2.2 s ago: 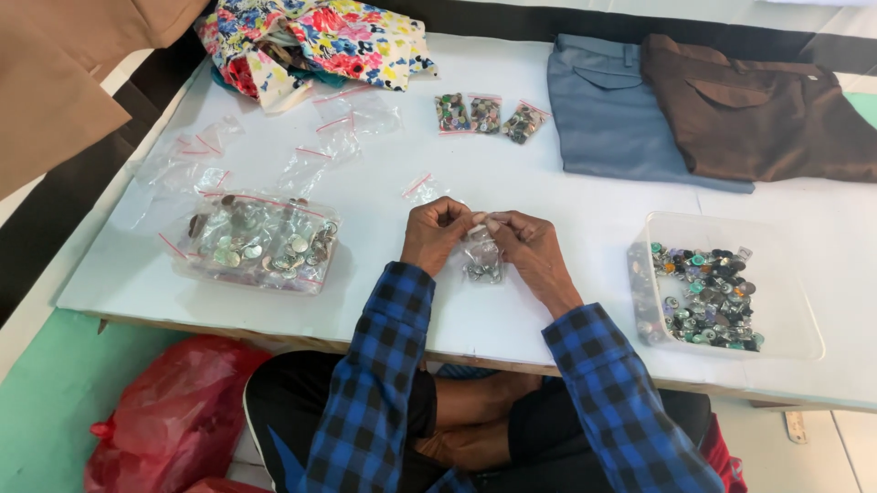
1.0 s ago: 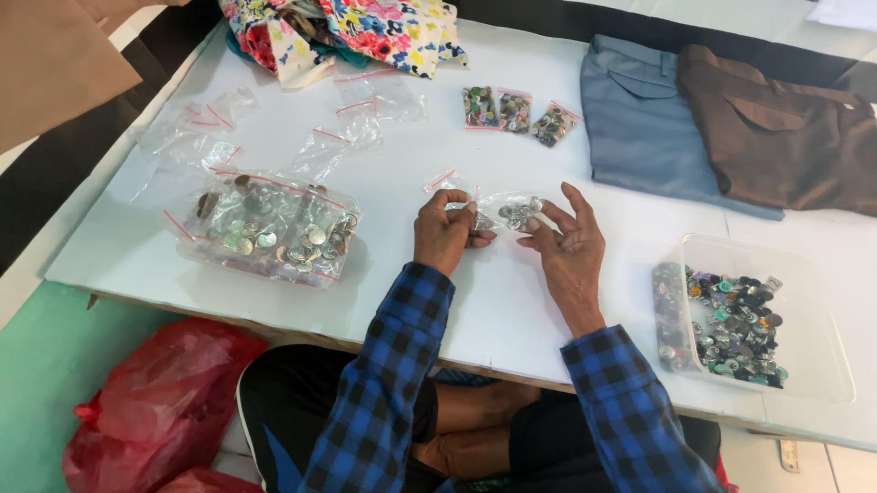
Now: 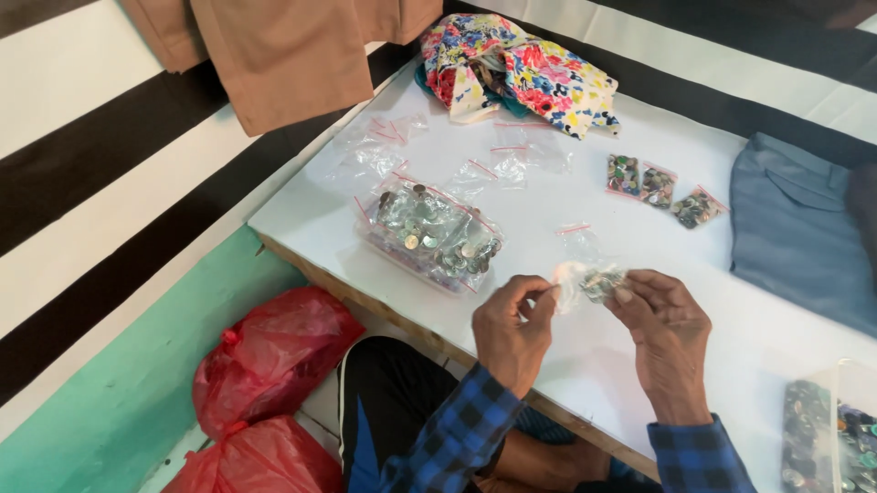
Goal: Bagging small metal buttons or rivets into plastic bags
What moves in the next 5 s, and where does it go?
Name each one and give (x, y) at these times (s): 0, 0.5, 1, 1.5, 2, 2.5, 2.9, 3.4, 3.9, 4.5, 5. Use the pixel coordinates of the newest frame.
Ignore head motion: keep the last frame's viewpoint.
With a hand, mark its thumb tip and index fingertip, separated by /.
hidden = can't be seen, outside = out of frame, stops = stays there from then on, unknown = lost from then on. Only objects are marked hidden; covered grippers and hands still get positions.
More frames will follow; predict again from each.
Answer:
small clear zip bag of silver buttons: (591, 282) (410, 216) (404, 217) (403, 232) stops
left hand: (554, 291)/(554, 296) (383, 230)/(376, 238) (389, 223)/(351, 211) (386, 221)/(354, 204) (653, 339)/(651, 318) outside/(872, 482) (852, 461)/(838, 455) (853, 442)/outside (875, 427)/outside outside outside
right hand: (619, 294)/(633, 275) (440, 187)/(436, 174) (422, 208)/(416, 190) (431, 204)/(427, 177) (769, 336)/(753, 334) outside outside outside outside outside outside

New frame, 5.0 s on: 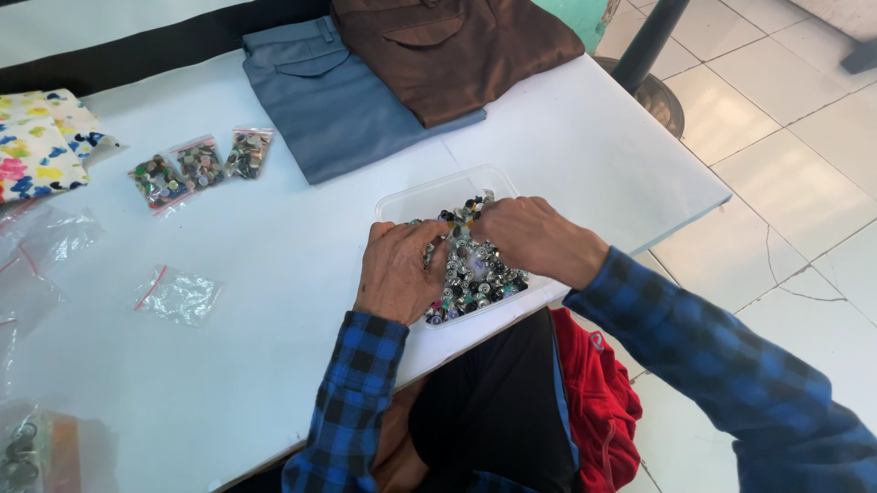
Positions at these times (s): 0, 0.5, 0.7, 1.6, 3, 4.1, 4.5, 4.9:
small silver metal button: hidden hidden hidden (426, 228) (270, 320) stops
small dark metal button: hidden hidden (493, 210) (439, 226) (285, 311) (287, 319) stops
left hand: (445, 248)/(450, 233) (441, 250)/(453, 234) (443, 250)/(453, 233) (412, 240)/(423, 238) (269, 335)/(255, 310) (402, 248)/(414, 240) (426, 234)/(424, 211) (408, 218)/(410, 208)
right hand: (510, 239)/(489, 244) (489, 233)/(476, 234) (486, 237)/(468, 226) (440, 220)/(420, 220) (278, 322)/(269, 307) (446, 237)/(444, 242) (439, 225)/(426, 226) (429, 229)/(422, 238)

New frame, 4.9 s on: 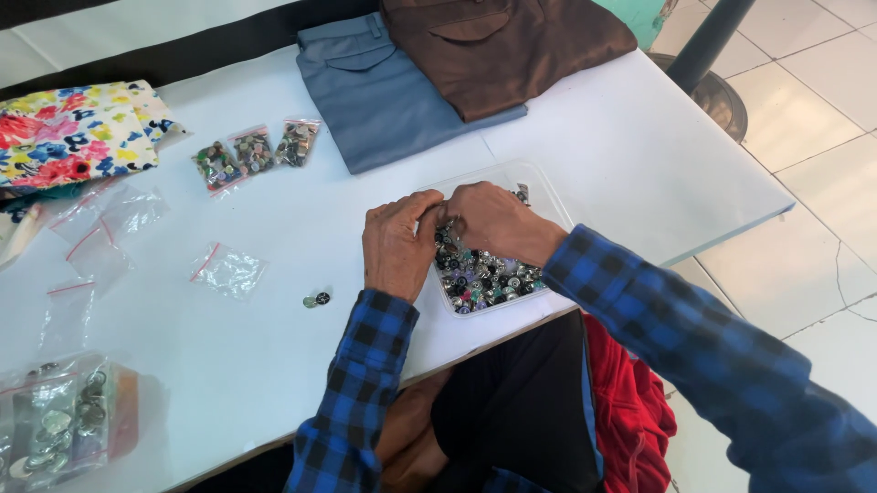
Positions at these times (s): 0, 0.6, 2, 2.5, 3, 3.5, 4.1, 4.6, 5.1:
small silver metal button: hidden hidden (297, 329) (299, 307) stops
small silver metal button: hidden (482, 211) (322, 316) (320, 297) stops
left hand: (440, 209)/(442, 199) (445, 210)/(451, 203) (289, 340)/(291, 334) (294, 326)/(286, 310) (289, 318)/(278, 304) (424, 237)/(426, 229) (421, 232)/(426, 220) (419, 223)/(437, 209) (419, 228)/(434, 210)
right hand: (461, 222)/(453, 230) (490, 215)/(473, 214) (325, 316)/(311, 318) (319, 310)/(308, 295) (317, 351)/(313, 330) (470, 244)/(468, 248) (485, 230)/(470, 234) (455, 249)/(447, 247) (498, 226)/(483, 230)

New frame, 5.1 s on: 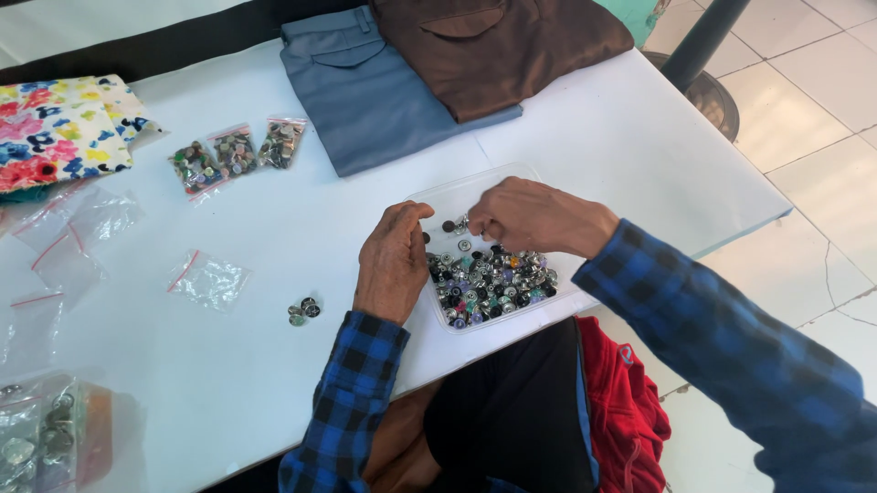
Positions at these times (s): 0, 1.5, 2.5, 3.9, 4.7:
small silver metal button: hidden hidden hidden (353, 322) (279, 327)
small silver metal button: hidden hidden (471, 223) (386, 309) (307, 316)
left hand: (414, 232)/(429, 213) (439, 238)/(452, 227) (459, 247)/(458, 221) (334, 327)/(331, 337) (275, 344)/(265, 336)
right hand: (496, 230)/(480, 233) (490, 251)/(472, 247) (489, 222)/(472, 222) (381, 323)/(363, 316) (300, 339)/(295, 315)

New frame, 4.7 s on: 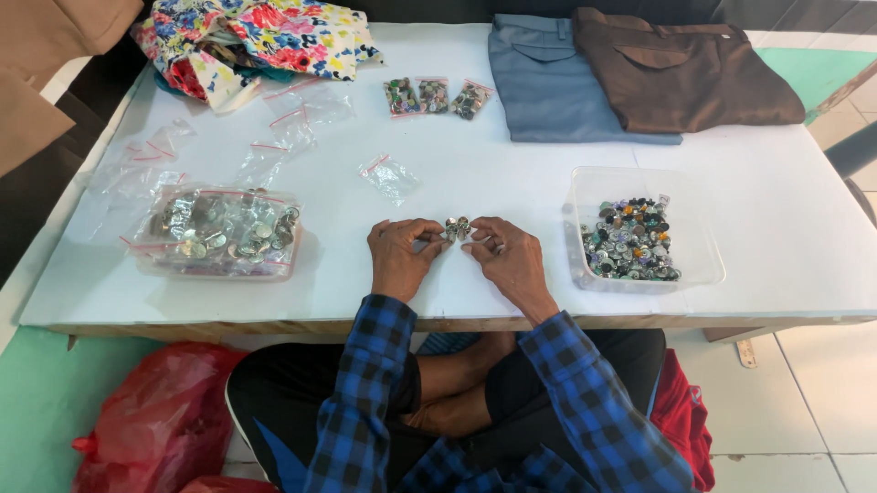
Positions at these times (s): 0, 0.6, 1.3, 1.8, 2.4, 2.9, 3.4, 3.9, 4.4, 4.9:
left hand: (446, 244)/(444, 234) (444, 241)/(443, 230) (449, 239)/(445, 225) (450, 243)/(443, 227) (451, 246)/(442, 222) (613, 228)/(626, 222) (604, 221)/(628, 200) stops
right hand: (471, 245)/(473, 226) (470, 240)/(470, 220) (470, 238)/(468, 216) (472, 237)/(471, 210) (481, 237)/(488, 205) (675, 218)/(653, 221) (636, 225)/(640, 232) (636, 220)/(625, 219) (672, 227)/(662, 234) (656, 231)/(639, 235)

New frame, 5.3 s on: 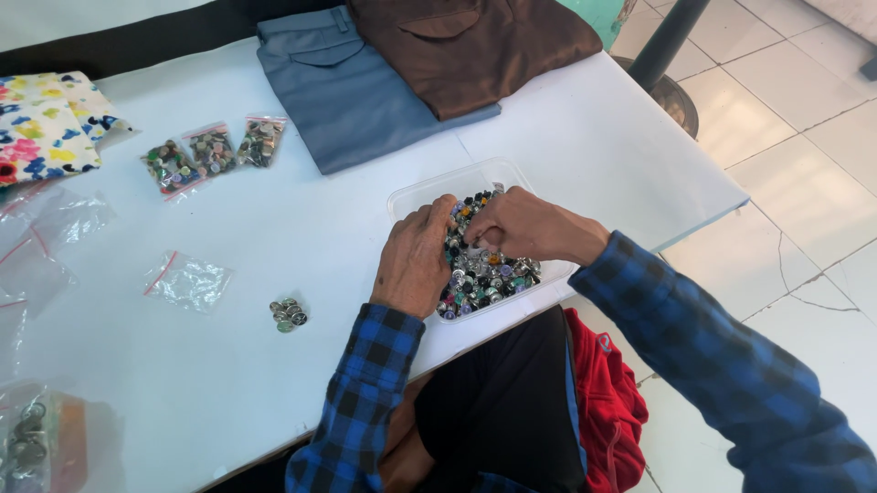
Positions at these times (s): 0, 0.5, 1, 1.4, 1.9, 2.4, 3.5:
left hand: (440, 241)/(452, 200) (436, 243)/(450, 197) (435, 255)/(452, 198) (436, 257)/(452, 196) (434, 252)/(451, 196) (463, 247)/(465, 211) (422, 258)/(447, 240)
right hand: (483, 238)/(474, 243) (484, 268)/(475, 276) (517, 235)/(491, 241) (525, 231)/(513, 239) (484, 241)/(485, 240) (491, 229)/(473, 227) (466, 229)/(455, 221)

